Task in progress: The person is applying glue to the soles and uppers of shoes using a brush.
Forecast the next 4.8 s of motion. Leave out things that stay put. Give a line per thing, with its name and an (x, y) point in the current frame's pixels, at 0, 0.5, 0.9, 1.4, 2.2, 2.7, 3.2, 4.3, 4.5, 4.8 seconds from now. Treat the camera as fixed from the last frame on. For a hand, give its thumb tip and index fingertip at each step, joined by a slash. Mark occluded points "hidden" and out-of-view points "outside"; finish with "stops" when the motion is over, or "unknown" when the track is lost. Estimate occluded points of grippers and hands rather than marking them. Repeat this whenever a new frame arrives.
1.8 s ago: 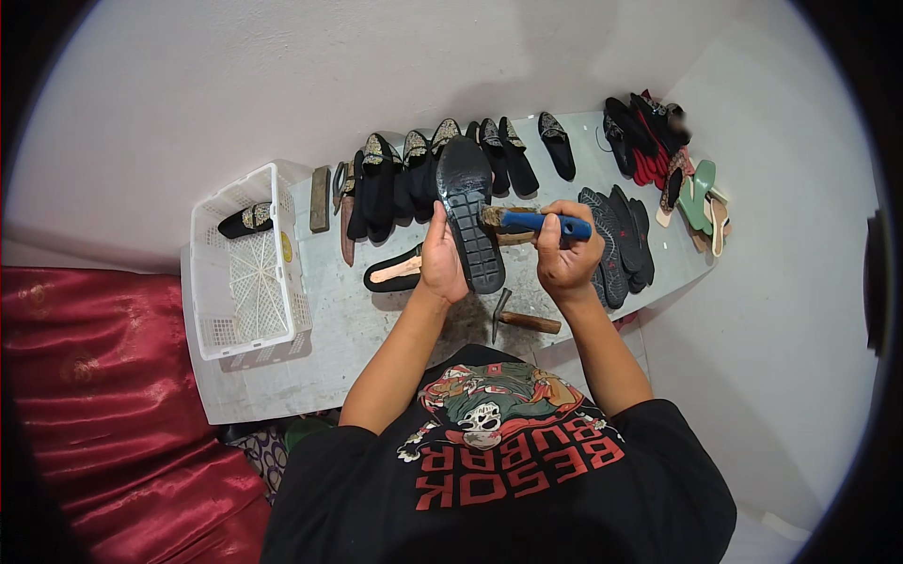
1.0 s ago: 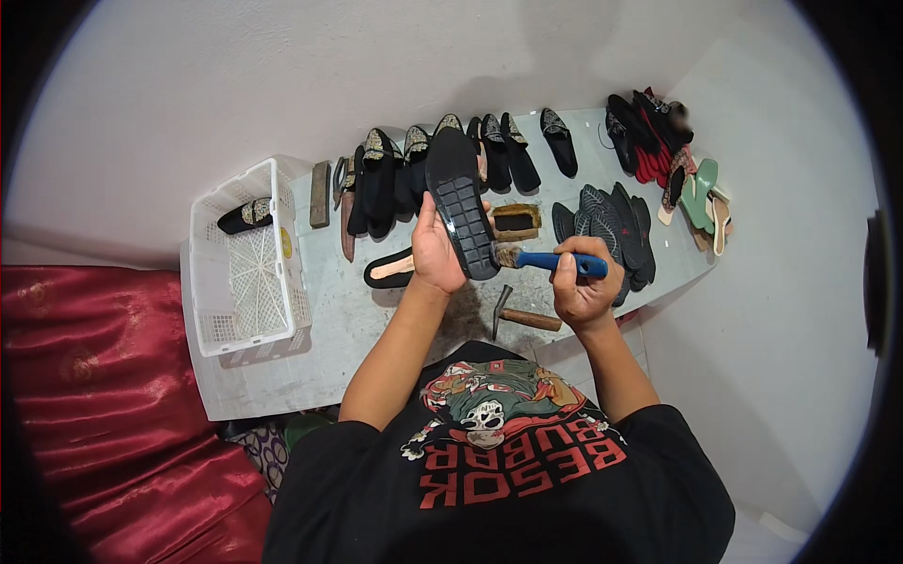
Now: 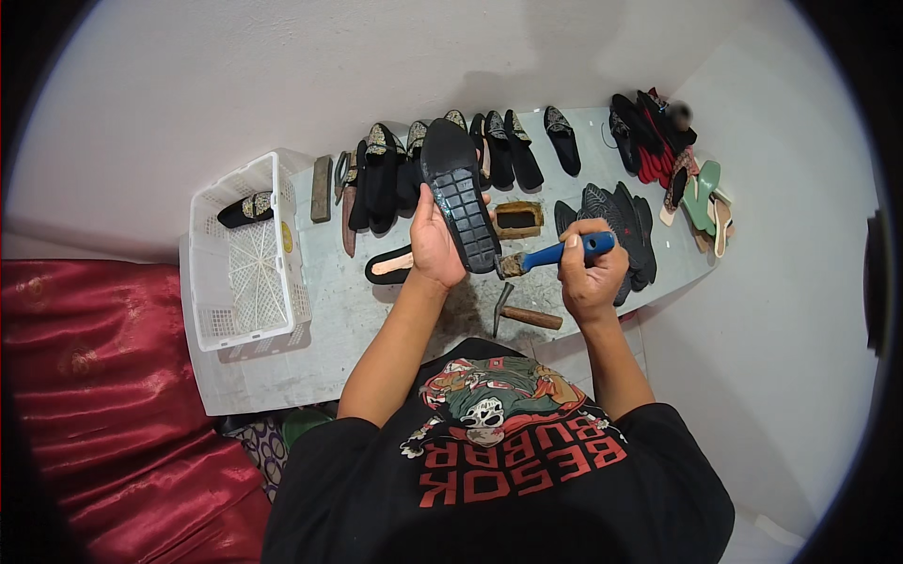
black rubber shoe sole: (459, 196) (462, 193) (464, 195) (448, 209) (370, 254) (436, 237) (429, 253) stops
blue-handled glue brush: (555, 254) (554, 244) (556, 243) (595, 194) (532, 221) (536, 223) stops
left hand: (419, 185)/(463, 173) (424, 184)/(470, 168) (426, 184)/(473, 178) (413, 197)/(455, 176) (332, 256)/(369, 227) (431, 272)/(421, 228) (436, 280)/(418, 221) (386, 289)/(372, 247) (387, 287)/(379, 250) (391, 288)/(384, 255)
right hand: (568, 237)/(566, 240) (570, 218)/(566, 227) (573, 220)/(569, 228) (621, 195)/(610, 188) (543, 222)/(542, 220) (527, 214)/(528, 189) (464, 284)/(460, 223) (465, 267)/(453, 234) (470, 265)/(461, 234) (476, 265)/(466, 234)

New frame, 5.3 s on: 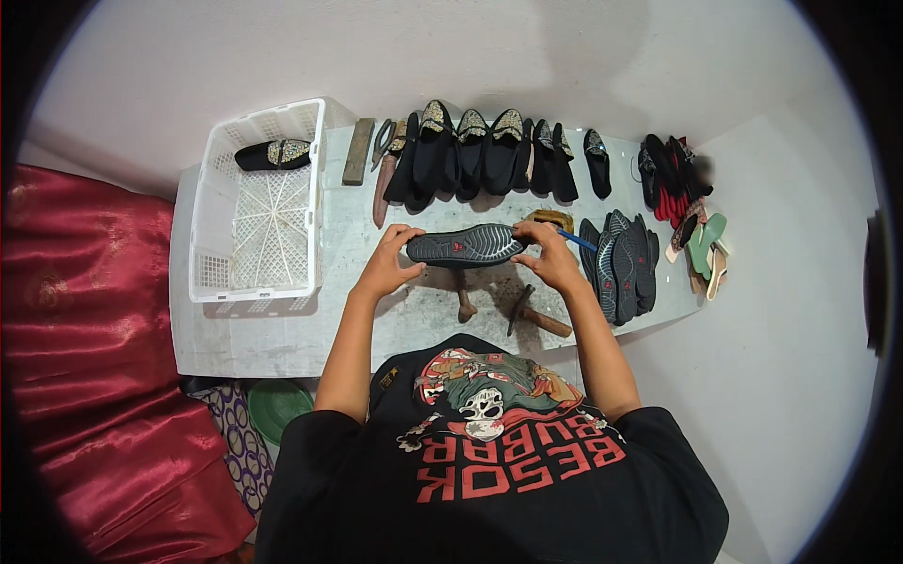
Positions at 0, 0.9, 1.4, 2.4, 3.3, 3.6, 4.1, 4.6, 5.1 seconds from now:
wooden-handled hammer: (536, 317) (536, 317) (536, 317) (536, 317) (533, 315) (527, 318) (528, 313) (561, 292) (542, 271)
left hand: (422, 268)/(422, 234) (493, 267)/(498, 220) (488, 265)/(496, 222) (493, 239)/(487, 221) (492, 248)/(486, 224) (479, 261)/(484, 245) (480, 257)/(492, 243) (482, 256)/(500, 238) (483, 259)/(503, 235)
right hand: (515, 262)/(519, 234) (512, 262)/(515, 235) (511, 261)/(514, 235) (511, 245)/(510, 234) (525, 321)/(538, 307) (534, 335)/(540, 316) (534, 319)/(534, 309) (548, 297)/(552, 289) (547, 261)/(537, 269)

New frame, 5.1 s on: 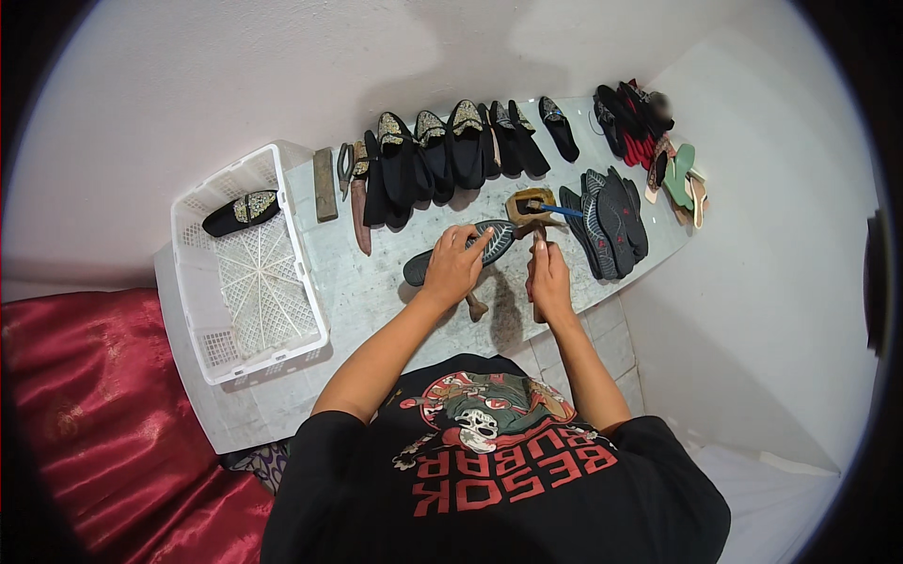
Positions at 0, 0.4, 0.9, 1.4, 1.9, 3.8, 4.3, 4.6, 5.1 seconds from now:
wooden-handled hammer: (539, 254) (532, 242) (528, 251) (526, 255) (523, 256) (530, 268) (518, 264) (521, 267) (528, 265)
left hand: (478, 258)/(492, 230) (478, 255)/(490, 229) (479, 256)/(491, 230) (485, 243)/(500, 223) (481, 241)/(502, 220) (488, 242)/(507, 220) (486, 241)/(505, 219) (486, 243)/(506, 220) (486, 242)/(484, 239)
right hand: (541, 242)/(533, 252) (533, 235)/(531, 236) (528, 246)/(532, 242) (523, 255)/(526, 251) (521, 253)/(524, 251) (528, 267)/(525, 255) (515, 271)/(518, 267) (517, 269)/(516, 258) (524, 267)/(520, 257)

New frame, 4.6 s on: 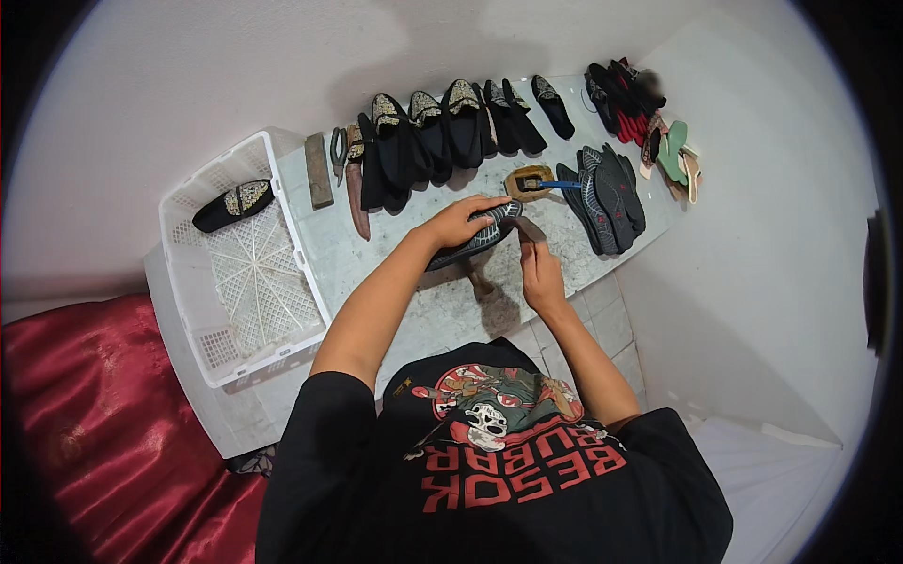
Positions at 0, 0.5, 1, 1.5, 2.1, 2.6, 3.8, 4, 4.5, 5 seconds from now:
wooden-handled hammer: (532, 244) (539, 242) (538, 241) (533, 231) (531, 243) (522, 248) (519, 259) (514, 257) (504, 272) (507, 266)
left hand: (492, 221)/(511, 198) (492, 221)/(487, 218) (493, 220)/(489, 213) (494, 219)/(492, 219) (494, 219)/(490, 226) (496, 219)/(491, 225) (494, 220)/(490, 225) (495, 223)/(490, 227) (493, 221)/(490, 227) (492, 223)/(478, 216)
right hand: (526, 246)/(524, 235) (534, 244)/(528, 234) (532, 242)/(529, 236) (531, 233)/(532, 243) (534, 244)/(529, 237) (518, 251)/(519, 249) (515, 263)/(514, 256) (511, 261)/(512, 257) (501, 276)/(504, 269) (502, 271)/(501, 271)

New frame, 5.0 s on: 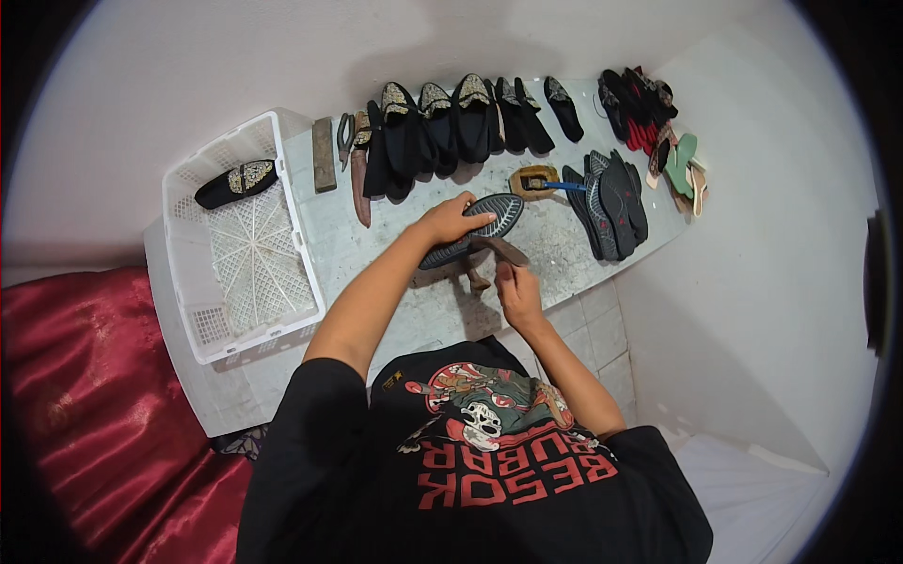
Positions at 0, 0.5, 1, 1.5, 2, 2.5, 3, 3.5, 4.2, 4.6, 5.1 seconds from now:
wooden-handled hammer: (505, 262) (512, 218) (488, 216) (493, 216) (502, 208) (501, 203) (508, 195) (525, 196) (541, 199) (534, 203) (526, 202)
left hand: (493, 218)/(480, 211) (472, 253)/(469, 227) (472, 253)/(469, 228) (473, 255)/(470, 231) (474, 254)/(470, 229) (479, 245)/(470, 227) (481, 243)/(471, 228) (481, 245)/(481, 218) stops
right hand: (500, 267)/(499, 267) (503, 231)/(507, 217) (486, 215)/(487, 207) (491, 222)/(490, 214) (494, 213)/(493, 208) (498, 207)/(497, 202) (509, 200)/(509, 195) (520, 200)/(520, 193) (541, 201)/(540, 196) (533, 211)/(534, 204) (526, 208)/(527, 200)

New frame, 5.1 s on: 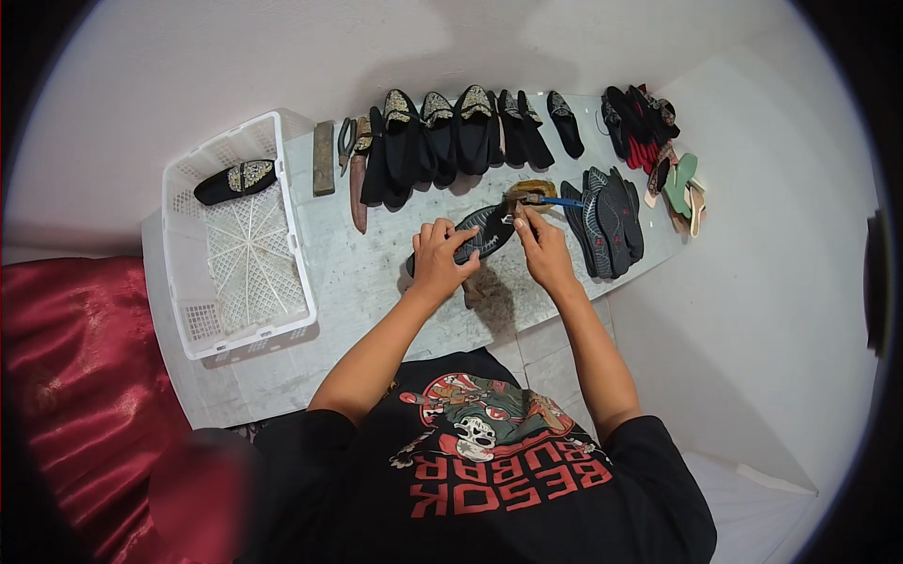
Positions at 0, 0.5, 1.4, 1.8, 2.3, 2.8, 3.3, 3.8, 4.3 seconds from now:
wooden-handled hammer: (521, 216) (518, 225) (516, 234) (515, 219) (534, 216) (526, 224) (534, 225) (526, 227) (511, 232)
left hand: (475, 257)/(477, 233) (473, 256)/(474, 232) (475, 257)/(477, 231) (475, 254)/(475, 230) (473, 257)/(474, 231) (471, 254)/(472, 228) (474, 256)/(471, 224) (475, 255)/(463, 222) (466, 237)/(462, 222)
right hand: (521, 222)/(522, 214) (516, 233)/(516, 222) (518, 239)/(518, 228) (514, 224)/(516, 221) (531, 224)/(530, 227) (522, 229)/(524, 231) (531, 230)/(531, 232) (522, 231)/(522, 233) (508, 235)/(513, 237)

